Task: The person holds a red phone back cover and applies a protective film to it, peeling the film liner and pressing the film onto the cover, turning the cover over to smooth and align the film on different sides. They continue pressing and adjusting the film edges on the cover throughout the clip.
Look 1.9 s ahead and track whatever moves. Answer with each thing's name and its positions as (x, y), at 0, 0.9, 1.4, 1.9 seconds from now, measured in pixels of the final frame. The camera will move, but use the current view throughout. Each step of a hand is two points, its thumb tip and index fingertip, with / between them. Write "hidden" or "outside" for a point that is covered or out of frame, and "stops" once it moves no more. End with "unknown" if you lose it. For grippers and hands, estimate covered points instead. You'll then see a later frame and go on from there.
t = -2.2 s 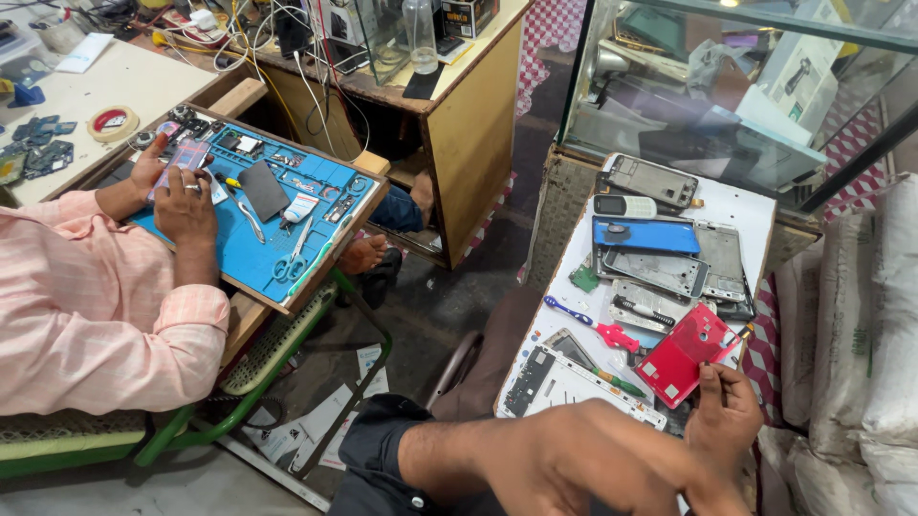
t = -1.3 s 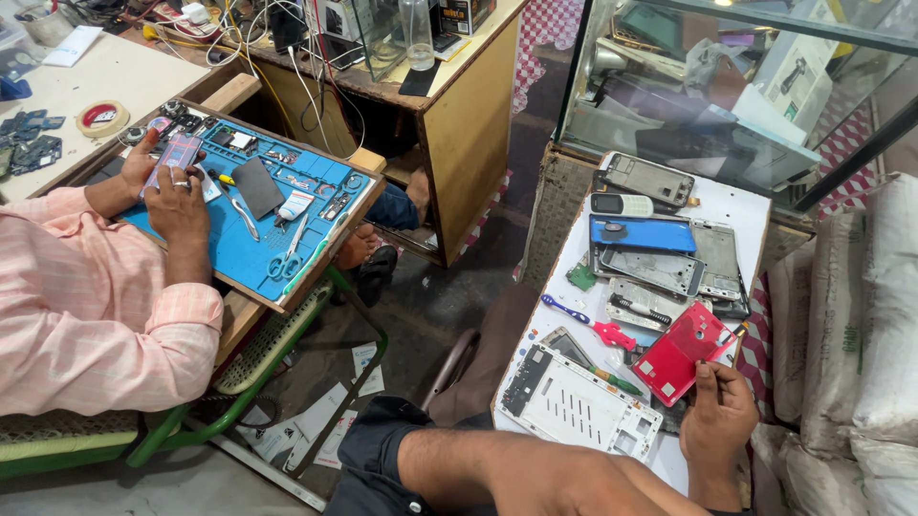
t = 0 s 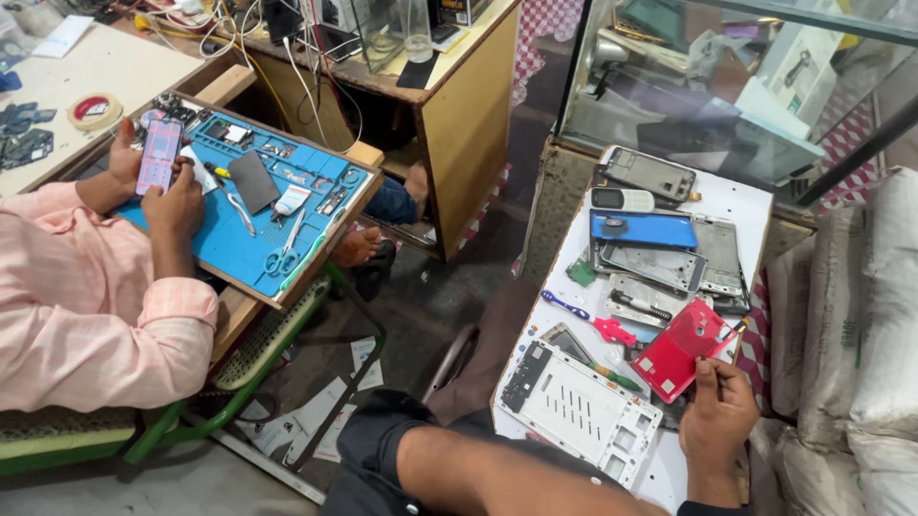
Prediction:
left hand: outside outside/(594, 510) outside outside

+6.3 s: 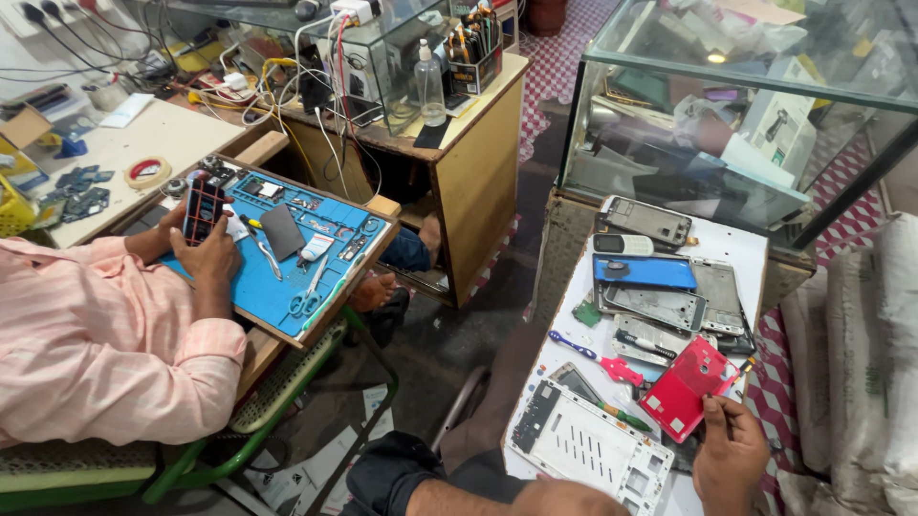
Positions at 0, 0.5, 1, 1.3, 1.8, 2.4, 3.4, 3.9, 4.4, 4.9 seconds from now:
red phone back cover: (690, 387) (690, 390) (686, 391) (678, 394) (645, 379) (621, 369) (640, 364) (641, 363) (644, 368) (639, 362)
right hand: (713, 401)/(711, 395) (713, 408)/(713, 401) (710, 409)/(708, 402) (701, 411)/(701, 405) (664, 405)/(663, 395) (636, 401)/(632, 387) (646, 401)/(642, 383) (639, 403)/(635, 385) (649, 399)/(654, 392) (639, 404)/(640, 395)

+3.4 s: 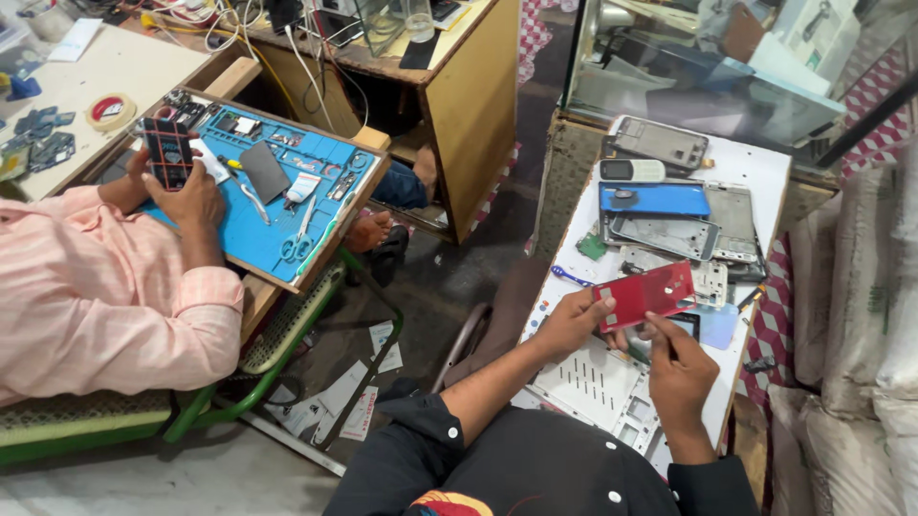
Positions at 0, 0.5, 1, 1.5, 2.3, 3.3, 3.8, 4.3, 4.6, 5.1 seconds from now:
left hand: (609, 300)/(625, 316) (609, 294)/(626, 293) (618, 306)/(627, 271) (616, 303)/(629, 272) (613, 305)/(626, 281) (608, 304)/(624, 277) (606, 304)/(622, 277) (612, 313)/(622, 277) (612, 312)/(626, 287) (611, 311)/(625, 295)
right hand: (649, 331)/(645, 313) (642, 333)/(638, 316) (652, 329)/(657, 322) (641, 334)/(643, 326) (644, 343)/(633, 327) (636, 341)/(640, 334) (637, 341)/(641, 335) (659, 339)/(666, 322) (661, 338)/(664, 327) (657, 338)/(657, 330)

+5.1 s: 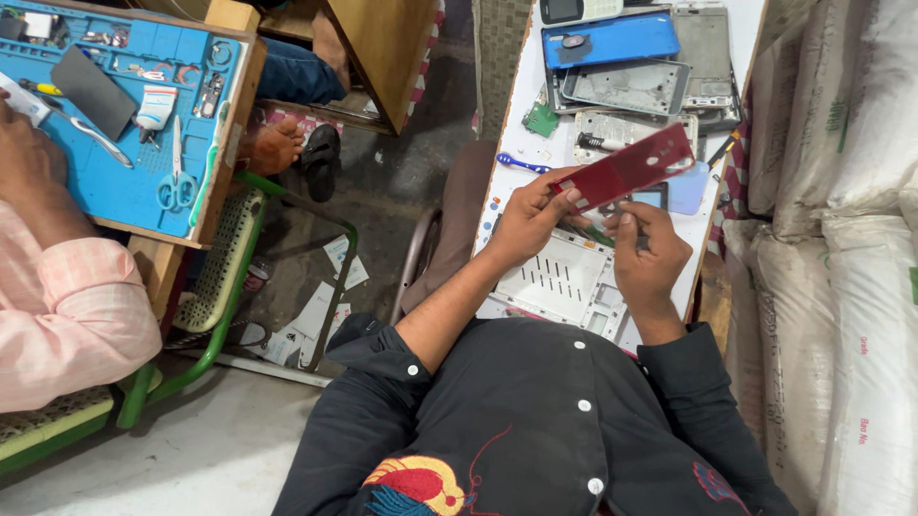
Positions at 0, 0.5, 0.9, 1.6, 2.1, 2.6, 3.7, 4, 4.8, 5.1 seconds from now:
right hand: (625, 213)/(624, 204) (622, 215)/(616, 206) (629, 214)/(625, 205) (621, 215)/(615, 205) (621, 216)/(615, 204) (620, 210)/(615, 197) (620, 207)/(623, 190) (626, 207)/(631, 187) (610, 215)/(608, 198) (615, 210)/(613, 193)

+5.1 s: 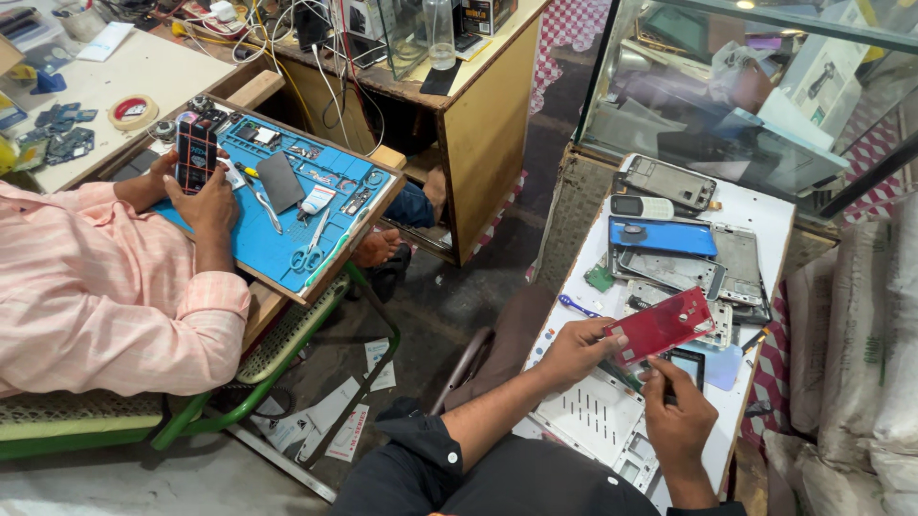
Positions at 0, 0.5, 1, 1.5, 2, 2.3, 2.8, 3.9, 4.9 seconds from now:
red phone back cover: (660, 327) (659, 327) (654, 327) (656, 328) (658, 327) (657, 326) (658, 328) (655, 330) (646, 340)
left hand: (622, 340)/(630, 344) (621, 340)/(630, 342) (622, 340)/(631, 341) (622, 341)/(630, 336) (624, 344)/(632, 338) (625, 343)/(633, 337) (625, 343)/(633, 334) (622, 337)/(630, 325) (614, 334)/(621, 328)

